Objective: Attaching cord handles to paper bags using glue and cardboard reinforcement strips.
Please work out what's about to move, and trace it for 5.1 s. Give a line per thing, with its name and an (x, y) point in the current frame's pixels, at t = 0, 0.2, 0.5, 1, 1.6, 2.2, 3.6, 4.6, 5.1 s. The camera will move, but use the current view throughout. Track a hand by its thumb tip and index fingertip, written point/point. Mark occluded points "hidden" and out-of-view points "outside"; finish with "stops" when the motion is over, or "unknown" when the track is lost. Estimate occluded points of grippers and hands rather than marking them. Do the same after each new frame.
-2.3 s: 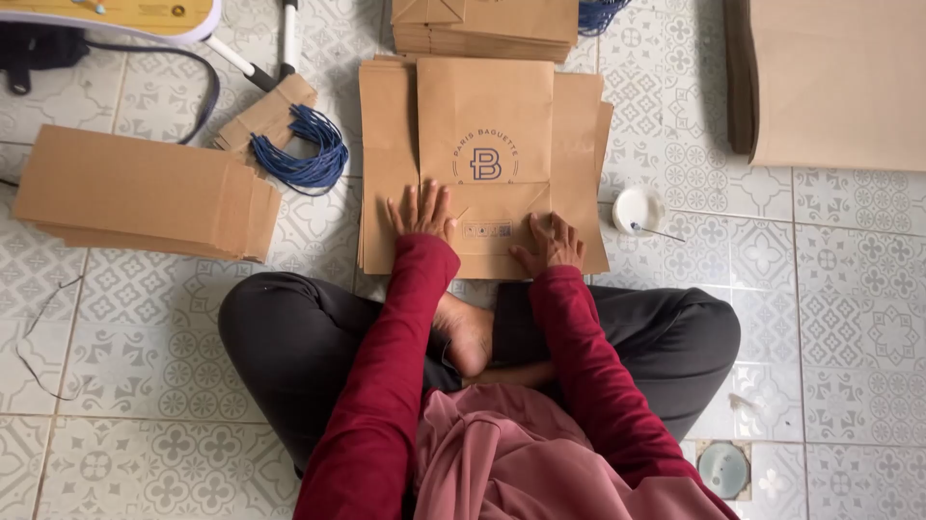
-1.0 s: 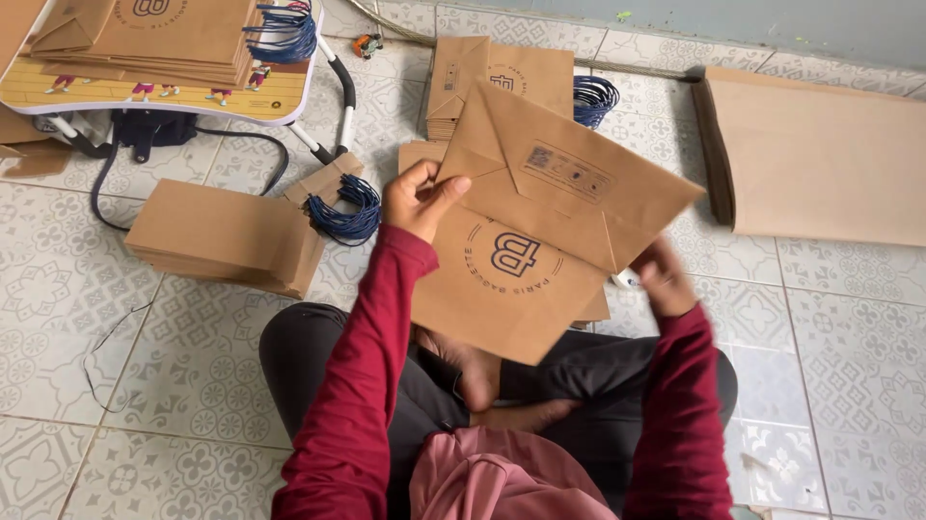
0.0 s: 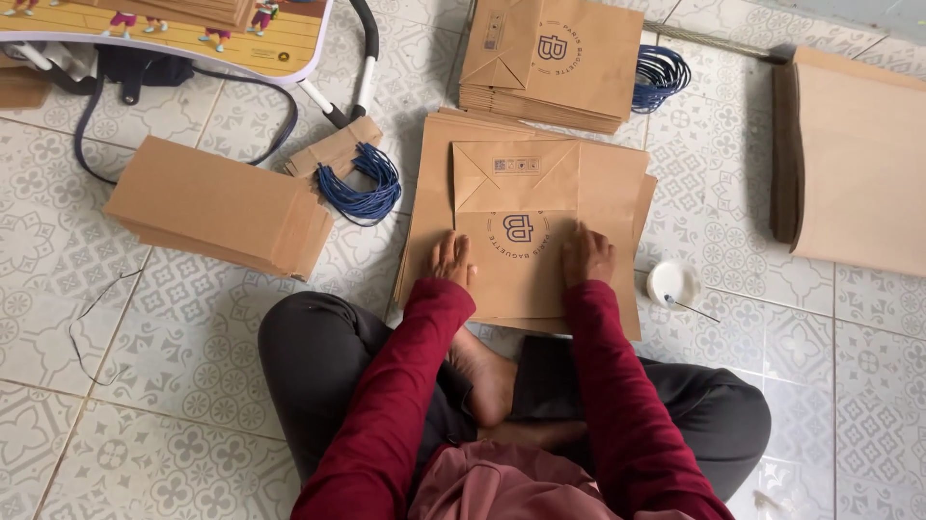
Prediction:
cardboard strip with blue cord handle: hidden hidden hidden hidden hidden hidden (510, 272) (532, 286) (535, 289)
left hand: (471, 267)/(465, 239) (468, 257)/(459, 236) (484, 298)/(484, 278) (469, 269)/(477, 268) (365, 138)/(334, 131) (353, 146)/(315, 131) (472, 273)/(467, 258) (520, 299)/(530, 299) (530, 307)/(533, 302)
right hand: (567, 243)/(577, 225) (591, 275)/(601, 254) (585, 280)/(591, 263) (585, 275)/(589, 258) (397, 163)/(389, 150) (367, 141)/(373, 135) (535, 293)/(539, 290) (587, 307)/(585, 308) (694, 296)/(700, 295)

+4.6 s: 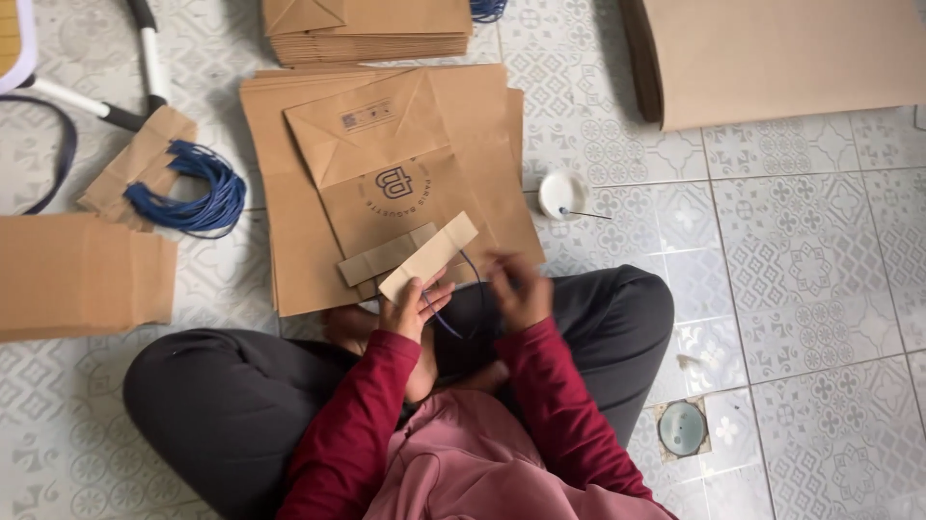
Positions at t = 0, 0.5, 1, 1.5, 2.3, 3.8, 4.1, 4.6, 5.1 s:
thin glue applicator stick: (584, 214) (584, 214) (570, 212) (569, 212) (461, 272) (467, 253) (482, 239) (486, 240) (492, 242)
right hand: (488, 261)/(487, 262) (592, 210)/(598, 207) (572, 213)/(573, 206) (576, 206)/(574, 213) (477, 284)/(484, 283) (486, 262)/(483, 268) (499, 252)/(501, 251) (505, 252)/(507, 250) (511, 254)/(511, 252)

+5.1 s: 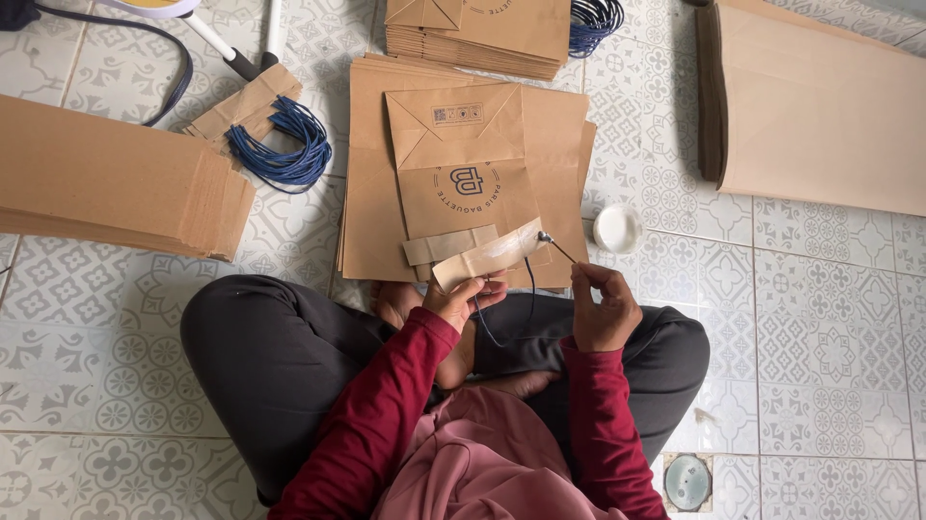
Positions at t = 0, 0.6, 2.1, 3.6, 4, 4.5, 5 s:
thin glue applicator stick: (564, 253) (559, 262) (552, 255) (535, 270) (523, 275) (509, 283) (520, 285)
left hand: (484, 281)/(485, 260) (484, 280)/(483, 261) (487, 282)/(486, 259) (496, 291)/(495, 261) (492, 293)/(493, 263) stops
right hand: (580, 269)/(582, 265) (581, 275)/(578, 274) (574, 273)/(573, 269) (558, 276)/(555, 273) (545, 279)/(540, 277) (528, 284)/(523, 282) (540, 284)/(534, 284)

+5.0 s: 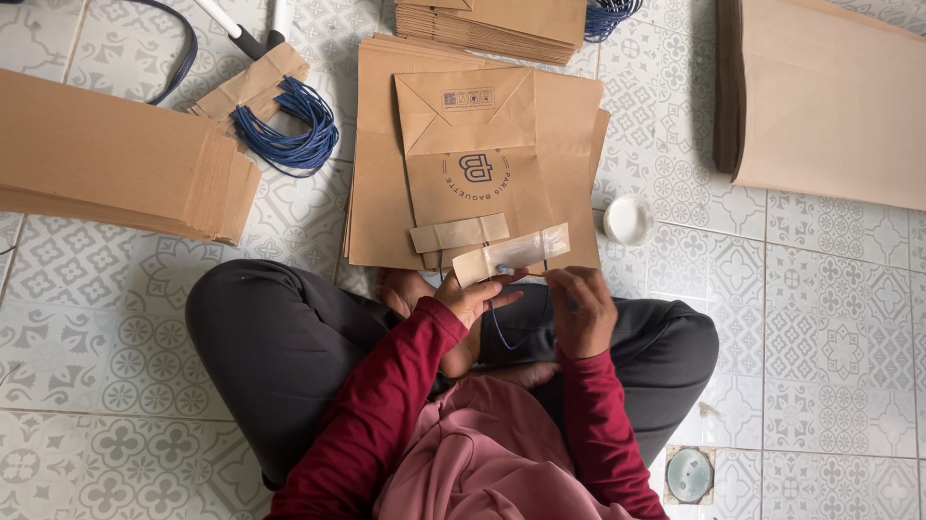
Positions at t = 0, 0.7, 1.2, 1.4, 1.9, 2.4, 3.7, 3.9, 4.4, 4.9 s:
thin glue applicator stick: (532, 274) (504, 277) (514, 272) (499, 283) (501, 283) (516, 271) (504, 270) (523, 264) (540, 261) (583, 251)
left hand: (505, 288)/(501, 249) (506, 285)/(504, 257) (511, 294)/(513, 258) (507, 295)/(508, 261) (508, 296)/(509, 262) (513, 297)/(519, 261) stops
right hand: (552, 274)/(546, 274) (524, 279)/(519, 277) (538, 276)/(533, 274) (517, 281)/(510, 282) (527, 279)/(516, 281) (539, 276)/(530, 275) (526, 272)/(519, 269) (549, 267)/(542, 264) (558, 271)/(553, 266) (600, 262)/(598, 258)

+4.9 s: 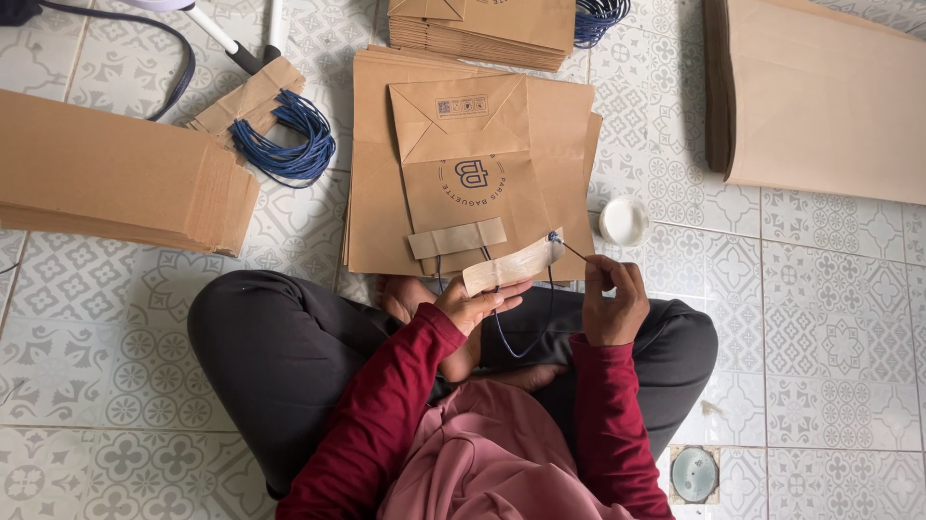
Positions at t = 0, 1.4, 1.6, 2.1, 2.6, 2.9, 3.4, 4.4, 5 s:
cardboard strip with blue cord handle: (514, 264) (500, 247) (499, 245) (493, 242) (493, 244) (509, 242) (636, 266) (478, 300) (495, 273)
cardboard strip with blue cord handle: (456, 238) (456, 238) (456, 238) (456, 238) (456, 238) (456, 238) (381, 181) (357, 173) (357, 173)
thin glue applicator stick: (576, 253) (648, 235) (636, 237) stops
left hand: (507, 298)/(516, 267) (494, 287)/(496, 251) (494, 284)/(492, 251) (490, 280)/(490, 254) (488, 277)/(484, 255) (517, 302)/(520, 273) (402, 254)/(414, 220) (463, 232)/(462, 236) (459, 224)/(459, 231)
right hand: (594, 264)/(592, 260) (657, 244)/(657, 235) (646, 239)/(657, 225) (503, 327)/(497, 304) (481, 320)/(492, 297) (530, 294)/(529, 288) (631, 268)/(629, 267) (523, 306)/(526, 305) (534, 285)/(537, 288)

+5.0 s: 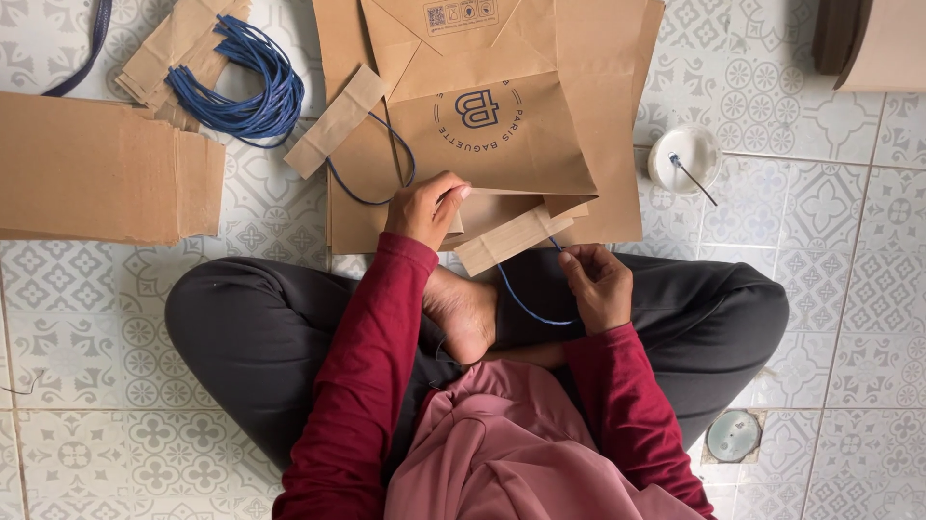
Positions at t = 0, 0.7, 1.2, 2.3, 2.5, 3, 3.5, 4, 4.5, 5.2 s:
cardboard strip with blue cord handle: (514, 238) (501, 217) (502, 221) stops
left hand: (464, 187)/(465, 195) (472, 194)/(476, 198) (465, 217)/(482, 222) (460, 228)/(486, 215) (461, 228)/(486, 221) (461, 234)/(474, 224) (465, 236)/(472, 225) (470, 232)/(468, 222) (471, 233)/(469, 222) (467, 240)/(470, 226)
right hand: (561, 254)/(565, 255) (542, 237)/(546, 239) (538, 239)/(542, 242) (541, 244)/(544, 244) (541, 243)/(543, 243) (541, 243)/(544, 244) (540, 244)/(542, 244) (540, 244)/(543, 244) (539, 244)/(541, 244) (540, 244)/(539, 237)

